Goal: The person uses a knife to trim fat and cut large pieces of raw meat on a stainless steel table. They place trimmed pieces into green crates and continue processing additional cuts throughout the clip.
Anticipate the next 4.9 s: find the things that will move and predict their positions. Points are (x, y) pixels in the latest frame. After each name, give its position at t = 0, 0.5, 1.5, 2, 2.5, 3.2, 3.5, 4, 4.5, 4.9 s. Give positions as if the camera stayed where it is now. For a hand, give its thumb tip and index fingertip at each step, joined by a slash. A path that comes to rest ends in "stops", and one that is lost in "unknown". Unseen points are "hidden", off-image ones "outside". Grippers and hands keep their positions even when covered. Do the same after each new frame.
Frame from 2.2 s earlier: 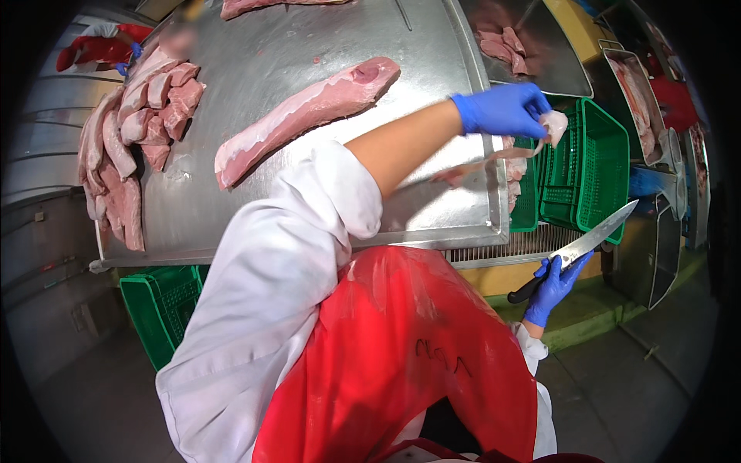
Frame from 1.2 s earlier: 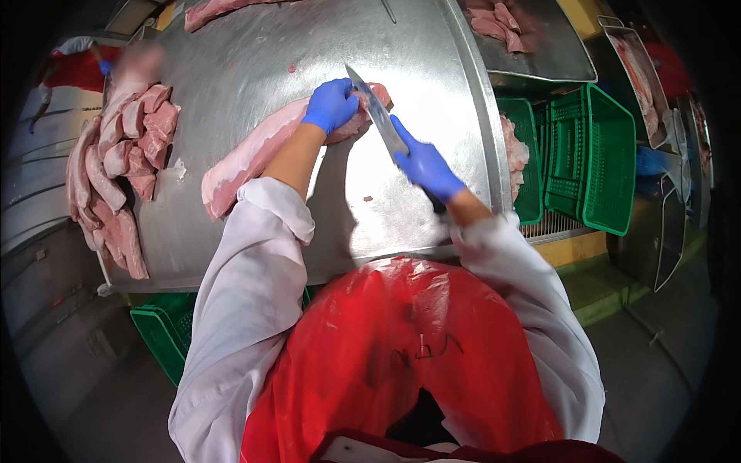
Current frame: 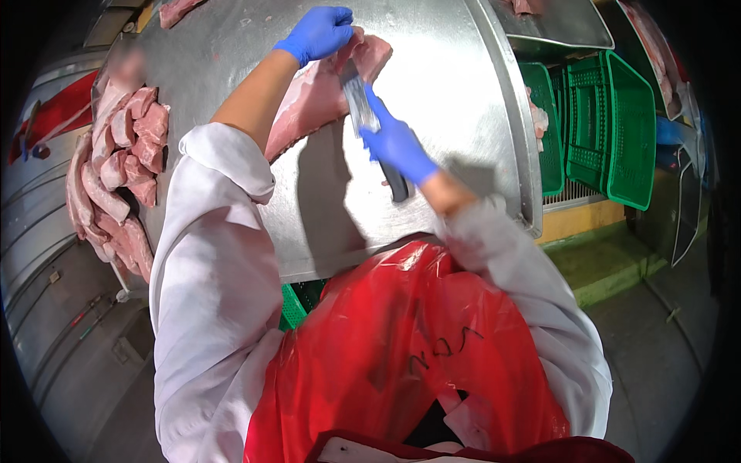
black-handled butcher knife: (366, 122) (337, 97) (293, 127) (273, 167) (259, 190) (238, 226) (238, 237) (244, 266) (465, 248) (399, 217)
long lean pork loin: (318, 96) (309, 93) (273, 119) stops
long strip of fat and sinew: (351, 41) (345, 31) (286, 55) (240, 99) (188, 156) (124, 271) (113, 277) (159, 175) (376, 174) (404, 177)
left hand: (353, 31)/(348, 30) (356, 5)/(346, 13) outside outside unknown
right hand: (364, 122)/(368, 82) (335, 104)/(340, 65) (297, 139)/(293, 96) (278, 180)/(271, 142) (259, 193)/(253, 159) (238, 228)/(227, 196) (237, 240)/(224, 213) (253, 277)/(245, 259) (477, 268)/(458, 232) (410, 225)/(388, 198)

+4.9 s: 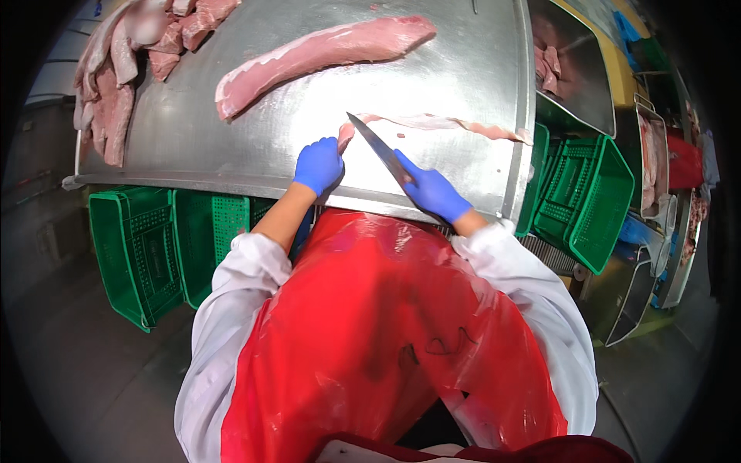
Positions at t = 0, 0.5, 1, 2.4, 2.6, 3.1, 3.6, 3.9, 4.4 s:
black-handled butcher knife: (397, 169) (407, 167) (356, 155) (550, 129) (442, 60) (451, 82) (437, 120) (418, 96) (441, 101)
long lean pork loin: (322, 51) (322, 51) (322, 51) (358, 93) (353, 100) (369, 111) (366, 110) (365, 108) (346, 101)
long strip of fat and sinew: (428, 123) (434, 127) (500, 118) (500, 118) hidden hidden hidden hidden hidden
small pink meat scrap: hidden (293, 163) (271, 149) hidden hidden hidden hidden hidden hidden
left hand: (337, 153)/(333, 151) (281, 172)/(278, 165) (259, 161)/(265, 149) (331, 107)/(313, 91) (367, 72)/(348, 69) (410, 69)/(405, 73) (405, 65)/(400, 69) (406, 60)/(401, 67) (388, 54)/(392, 51)
right hand: (404, 180)/(395, 149) (415, 179)/(404, 146) (376, 166)/(355, 144) (543, 151)/(559, 123) (446, 74)/(461, 46) (444, 86)/(465, 61) (437, 118)/(439, 87) (418, 104)/(422, 78) (433, 104)/(451, 80)

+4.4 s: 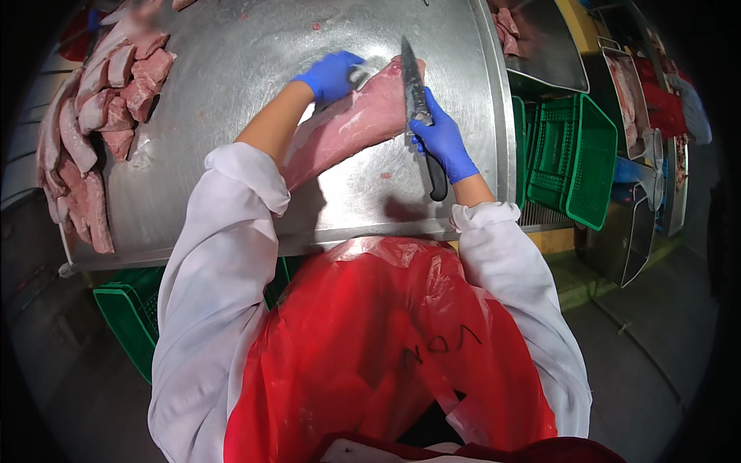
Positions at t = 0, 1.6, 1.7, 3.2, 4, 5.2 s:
black-handled butcher knife: (417, 118) (328, 138) (321, 163) (311, 154) (384, 166) (387, 78)
thin strip of fat: (361, 73) (327, 79) (317, 84) hidden (589, 184) hidden
left hand: (349, 77)/(353, 71) (325, 45)/(321, 45) (318, 43)/(314, 42) unknown
right hand: (410, 124)/(422, 91) (331, 152)/(335, 114) (325, 173)/(327, 134) (304, 159)/(313, 117) (379, 177)/(393, 134) (381, 88)/(391, 53)

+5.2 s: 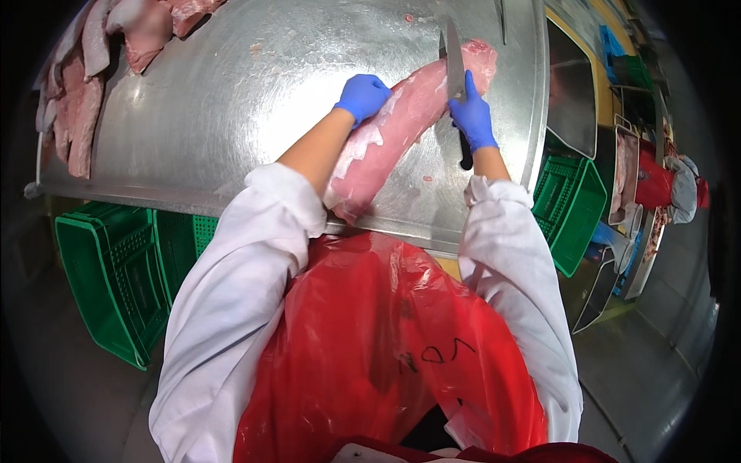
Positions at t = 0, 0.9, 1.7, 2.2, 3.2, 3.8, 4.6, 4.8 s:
black-handled butcher knife: (457, 93) (452, 186) (458, 180) (397, 173) (382, 204) (345, 193) (360, 183) (308, 160)
long lean pork loin: (402, 118) (401, 128) (408, 128) (399, 121) (384, 124) stops
short strip of fatty meat: hidden hidden hidden hidden (346, 128) (299, 145) (247, 150) (250, 161)
left hand: (389, 93)/(382, 91) (376, 82)/(370, 83) (390, 123)/(376, 119) (368, 110)/(363, 119) (343, 107)/(345, 109) (273, 121)/(279, 122) (166, 126)/(171, 132) (140, 143)/(147, 137)
right hand: (451, 100)/(468, 73) (443, 201)/(467, 158) (450, 196)/(472, 156) (394, 183)/(400, 141) (384, 215)/(379, 170) (344, 198)/(335, 153) (362, 191)/(327, 158) (316, 170)/(279, 141)

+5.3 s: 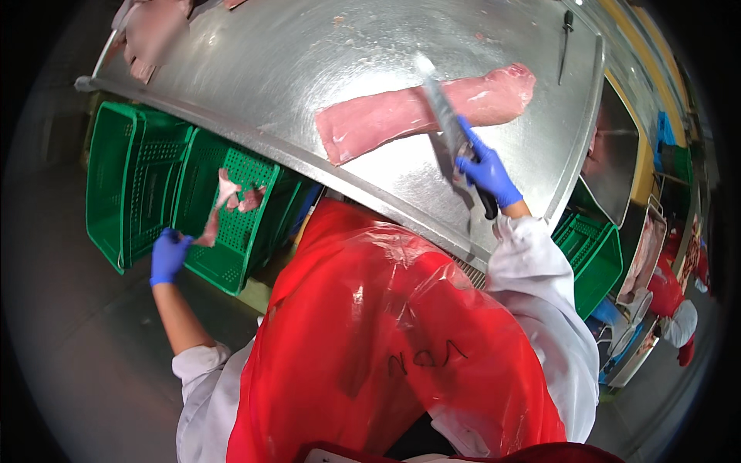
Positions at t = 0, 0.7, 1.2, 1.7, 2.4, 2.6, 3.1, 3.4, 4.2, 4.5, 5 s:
black-handled butcher knife: (455, 137) (427, 172) (483, 237) (515, 293) (512, 290) (524, 278) (506, 231) (483, 252) (483, 176) (568, 156) (521, 199)
long lean pork loin: (423, 109) (437, 105) (501, 97) (434, 85) (572, 154) stops
honing steel: (564, 45) (564, 45) (564, 45) (564, 45) (570, 64) (549, 103) (437, 185) (471, 179) (463, 166) (449, 173) (525, 230)
short strip of fatty meat: (217, 208) hidden hidden hidden hidden hidden hidden hidden (264, 251) hidden hidden
left hand: (188, 233)/(177, 226) (408, 94)/(394, 69) (554, 62)/(542, 62) (478, 102)/(476, 99) (549, 84)/(551, 85) (541, 135)/(549, 128) (395, 173)/(393, 161) (415, 195)/(401, 185) (409, 200)/(402, 224) (386, 196)/(365, 181) (421, 224)/(415, 206)
right hand: (459, 163)/(461, 122) (431, 187)/(444, 149) (470, 259)/(500, 235) (495, 309)/(525, 303) (494, 305)/(522, 297) (508, 290)/(535, 282) (498, 250)/(522, 223) (481, 270)/(493, 235) (484, 191)/(485, 174) (557, 177)/(550, 170) (513, 225)/(507, 232)

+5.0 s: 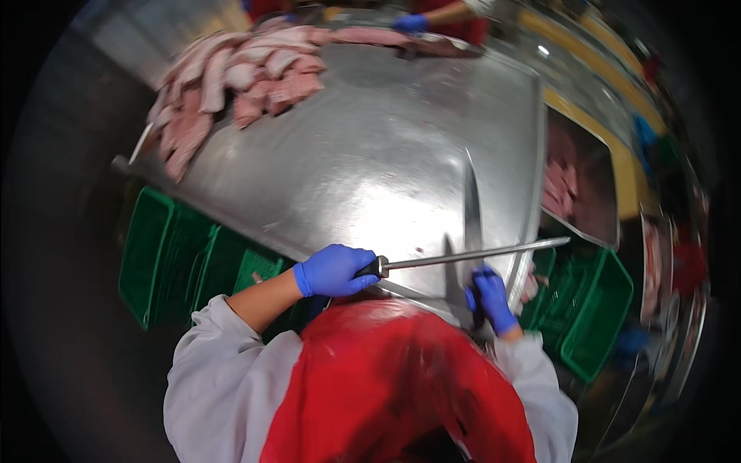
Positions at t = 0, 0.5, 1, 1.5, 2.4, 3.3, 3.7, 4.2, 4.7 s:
black-handled butcher knife: (474, 249) (608, 273) (685, 180) (475, 185) (429, 197) (395, 155) (378, 143) (372, 177) (369, 209)
fat-covered pork loin: (189, 139) (189, 139) (189, 139) (194, 128) (267, 156) (349, 184) stops
honing steel: (446, 259) (468, 191) (518, 202) stops
left hand: (374, 281)/(371, 270) (448, 221)/(442, 219) (348, 170)/(348, 157) (206, 157)/(190, 142) (260, 173)/(274, 170) (358, 158)/(363, 137) (353, 161)/(360, 139) (357, 159)/(361, 139) (348, 207)/(354, 184)
right hand: (472, 274)/(469, 282) (603, 279)/(592, 287) (686, 177)/(675, 173) (467, 201)/(463, 207) (424, 208)/(421, 211) (393, 157)/(406, 140) (375, 147)/(388, 132) (370, 178)/(381, 157) (369, 212)/(379, 189)

